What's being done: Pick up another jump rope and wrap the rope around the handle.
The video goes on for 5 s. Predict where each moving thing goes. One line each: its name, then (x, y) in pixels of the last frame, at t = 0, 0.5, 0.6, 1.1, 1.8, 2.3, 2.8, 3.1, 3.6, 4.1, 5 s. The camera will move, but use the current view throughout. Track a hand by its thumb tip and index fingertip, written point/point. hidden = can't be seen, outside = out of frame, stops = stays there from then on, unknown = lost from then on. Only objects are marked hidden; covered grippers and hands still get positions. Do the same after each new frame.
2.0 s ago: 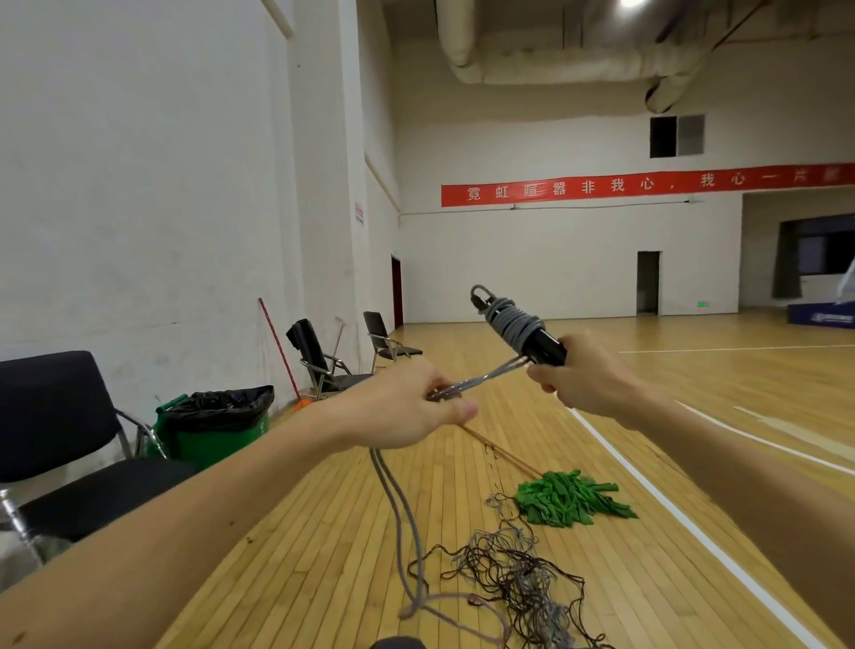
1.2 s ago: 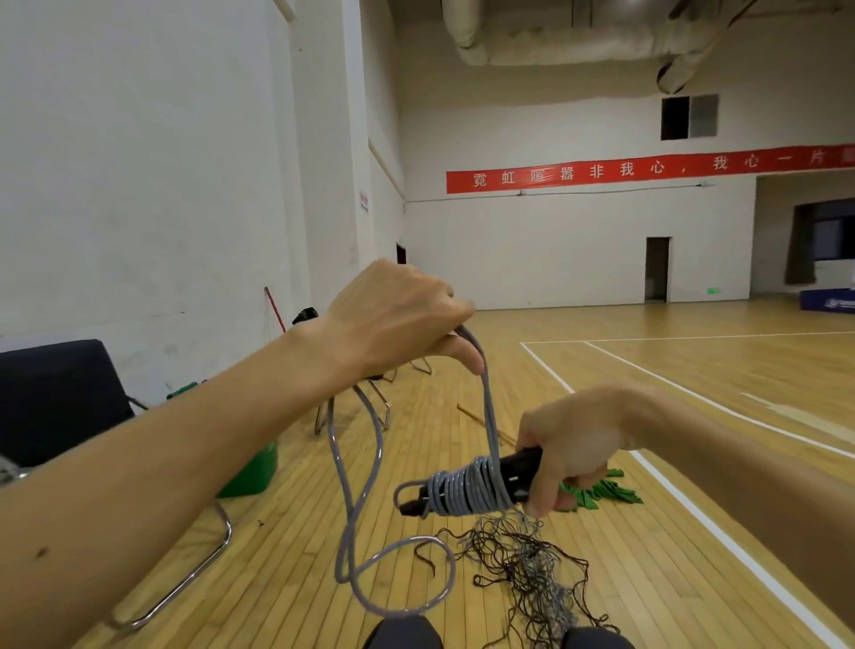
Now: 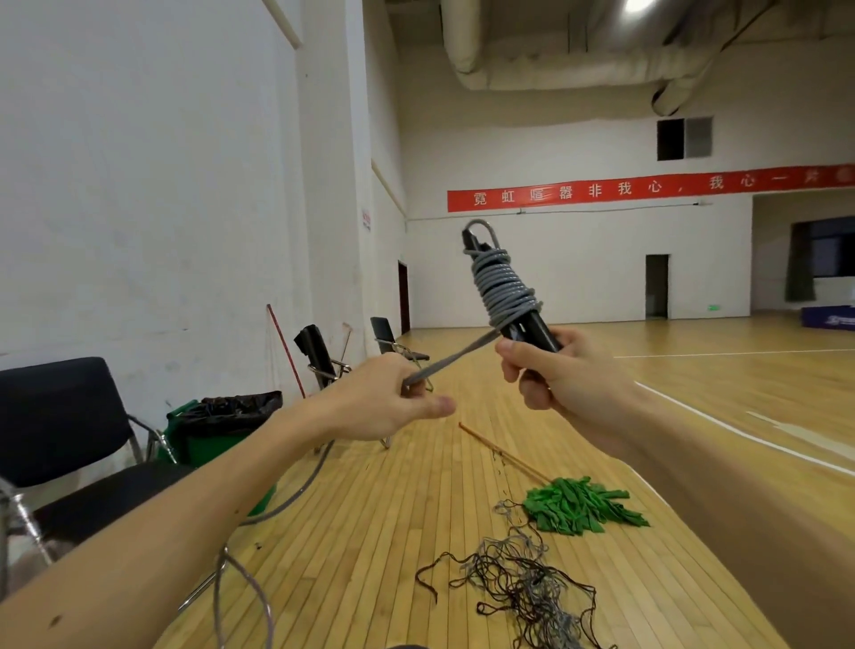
gray jump rope with black handles: (508, 297) (561, 340) (554, 356) (473, 430) (415, 417) (498, 303) (512, 343) (522, 392) (478, 453) (449, 457) (513, 360)
left hand: (457, 401)/(410, 406) (446, 388)/(415, 406) (461, 368)/(421, 380) (505, 328)/(469, 287) (449, 334)/(417, 347) (472, 400)/(447, 409) (464, 390)/(456, 389) (476, 396)/(471, 390) (492, 374)/(463, 338) (489, 373)/(445, 368) (466, 402)/(439, 411)
right hand: (493, 348)/(500, 354) (546, 375)/(553, 376) (550, 396)/(555, 398) (501, 474)/(508, 472) (472, 481)/(481, 480) (499, 360)/(505, 365) (519, 382)/(527, 391) (540, 425)/(556, 426) (520, 489)/(538, 487) (513, 526)/(505, 533) (523, 403)/(533, 411)

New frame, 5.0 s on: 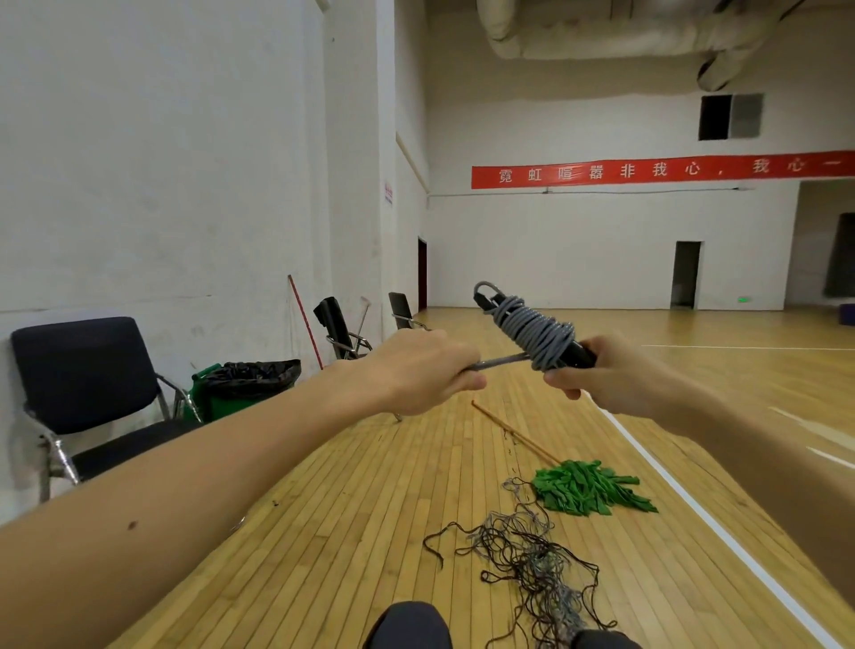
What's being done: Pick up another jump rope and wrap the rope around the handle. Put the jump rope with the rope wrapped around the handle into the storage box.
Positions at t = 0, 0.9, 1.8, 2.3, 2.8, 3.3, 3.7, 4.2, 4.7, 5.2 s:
gray jump rope with black handles: (537, 333) (471, 442) (338, 543) outside outside outside stops
dark brown jump rope with black handles: hidden hidden hidden hidden hidden outside outside outside outside (511, 560)
left hand: (488, 372)/(460, 379) (504, 405)/(488, 399) (337, 539)/(342, 548) outside outside (415, 592)/(416, 599) outside outside outside (488, 499)/(489, 504)
right hand: (546, 376)/(555, 385) (511, 499)/(509, 502) (343, 567)/(351, 575) outside outside (450, 592)/(446, 597) outside outside outside (488, 555)/(495, 559)

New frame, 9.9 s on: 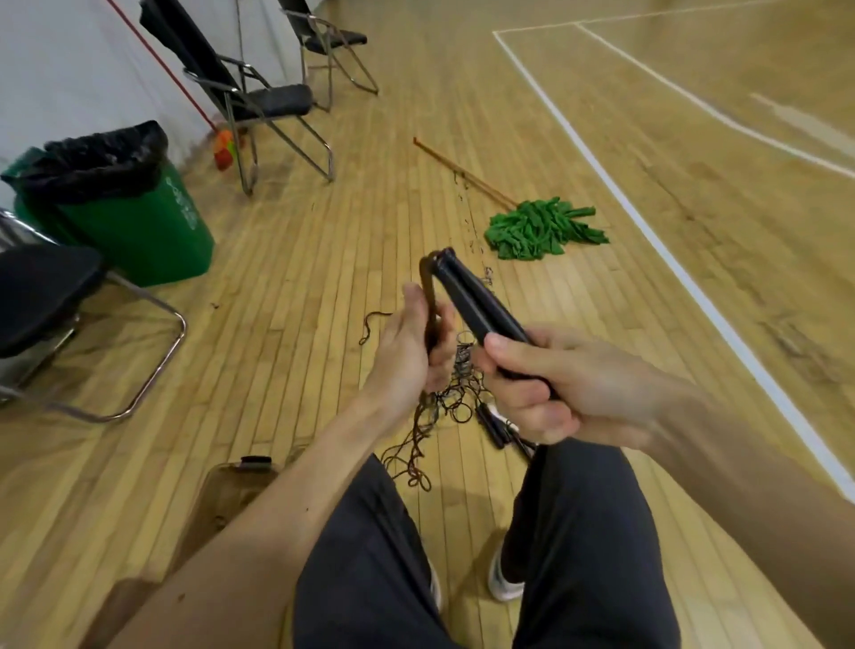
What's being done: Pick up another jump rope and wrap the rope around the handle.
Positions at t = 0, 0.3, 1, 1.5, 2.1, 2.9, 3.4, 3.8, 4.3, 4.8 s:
dark brown jump rope with black handles: (478, 308) (495, 311) (470, 444) (482, 317) (536, 296) (475, 419) (462, 426) (479, 368) (492, 380) (494, 405)
left hand: (425, 282)/(464, 327) (486, 335)/(496, 337) (508, 405)/(487, 420) (479, 306)/(502, 315) (498, 351)/(511, 361) (485, 362)/(466, 349) (491, 359)/(467, 355) (459, 376)/(468, 383) (466, 398)/(470, 438) (469, 450)/(467, 448)
right hand: (481, 337)/(496, 368) (493, 340)/(494, 356) (489, 466)/(517, 472) (490, 351)/(505, 367) (528, 321)/(540, 339) (489, 442)/(515, 449) (477, 454)/(501, 458) (481, 400)/(491, 414) (487, 401)/(502, 417) (492, 421)/(505, 430)

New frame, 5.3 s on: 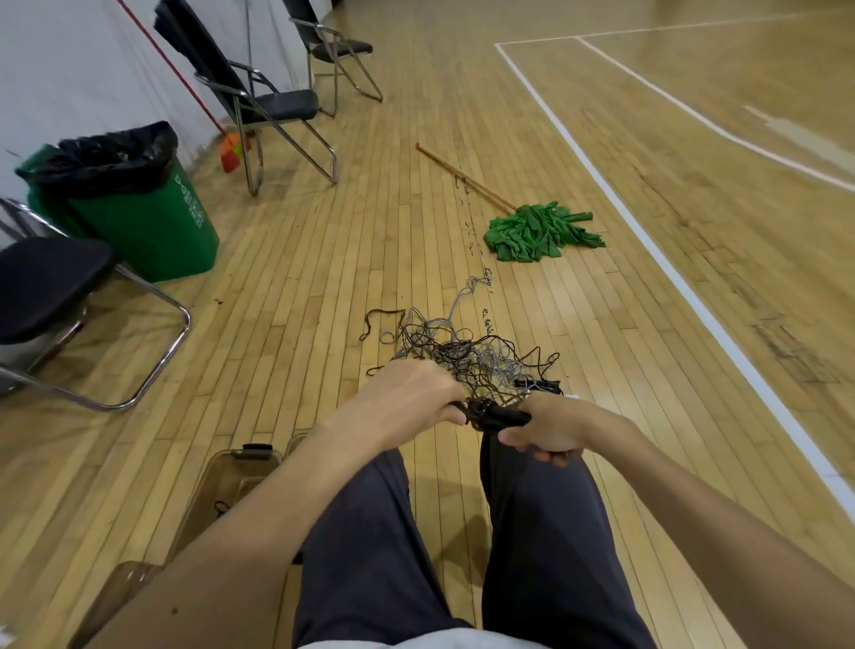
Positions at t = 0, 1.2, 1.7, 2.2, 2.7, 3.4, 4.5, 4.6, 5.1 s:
dark brown jump rope with black handles: (492, 416) (440, 353) (470, 344) (483, 364) (462, 423) (451, 415) (502, 349) (506, 347) (511, 414)
left hand: (475, 413)/(462, 400) (447, 357)/(453, 391) (451, 380)/(452, 409) (463, 396)/(458, 390) (473, 381)/(458, 372) (480, 371)/(465, 378) (477, 402)/(476, 413) (475, 394)/(468, 400) (495, 393)/(476, 379)
right hand: (498, 429)/(521, 443) (448, 390)/(449, 394) (474, 368)/(481, 364) (493, 389)/(505, 398) (487, 451)/(510, 456) (470, 442)/(510, 447) (512, 373)/(519, 385) (517, 371)/(524, 382) (533, 440)/(553, 443)

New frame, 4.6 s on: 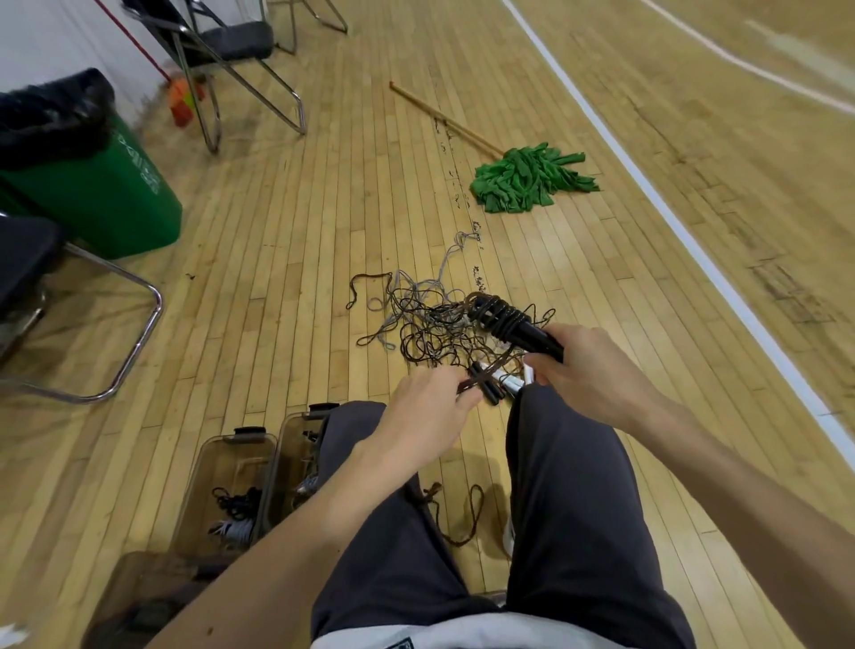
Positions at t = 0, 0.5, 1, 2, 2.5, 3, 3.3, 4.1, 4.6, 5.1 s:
dark brown jump rope with black handles: (513, 328) (524, 407) (510, 466) (476, 300) (495, 281) (500, 321) (477, 420) (487, 319) (489, 342) (490, 357)
left hand: (481, 383)/(472, 388) (506, 386)/(483, 370) (546, 395)/(529, 391) (462, 308)/(472, 359) (458, 351)/(445, 388) (482, 307)/(465, 296) (526, 314)/(515, 301) (483, 347)/(476, 384) (475, 395)/(463, 414) (464, 392)/(453, 400)
right hand: (527, 354)/(536, 367) (549, 432)/(572, 435) (559, 482)/(580, 485) (488, 337)/(504, 353) (503, 305)/(520, 334) (500, 342)/(521, 360) (502, 442)/(526, 457) (514, 379)/(500, 384) (489, 381)/(503, 399) (490, 390)/(509, 409)

